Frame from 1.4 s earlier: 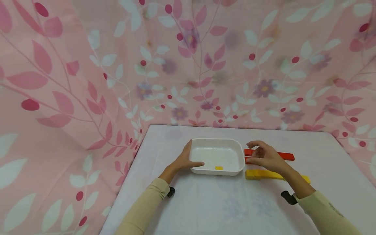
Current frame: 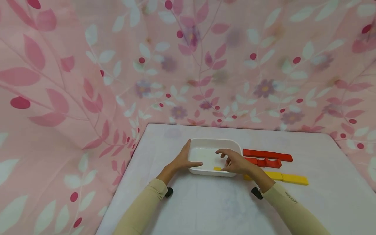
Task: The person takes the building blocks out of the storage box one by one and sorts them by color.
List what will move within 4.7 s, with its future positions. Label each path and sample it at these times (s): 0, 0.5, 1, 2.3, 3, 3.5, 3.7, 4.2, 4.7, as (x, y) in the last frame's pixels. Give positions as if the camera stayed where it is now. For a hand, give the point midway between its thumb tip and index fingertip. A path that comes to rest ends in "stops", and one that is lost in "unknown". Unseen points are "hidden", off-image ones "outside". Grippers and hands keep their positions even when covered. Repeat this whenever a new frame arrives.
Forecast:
small yellow cube block: (217, 168) (217, 168) (217, 167) (215, 163) (218, 155) (240, 153) (244, 161) (253, 174) (252, 183)
right hand: (218, 162) (215, 166) (215, 167) (212, 165) (216, 157) (238, 156) (243, 163) (250, 176) (250, 186)

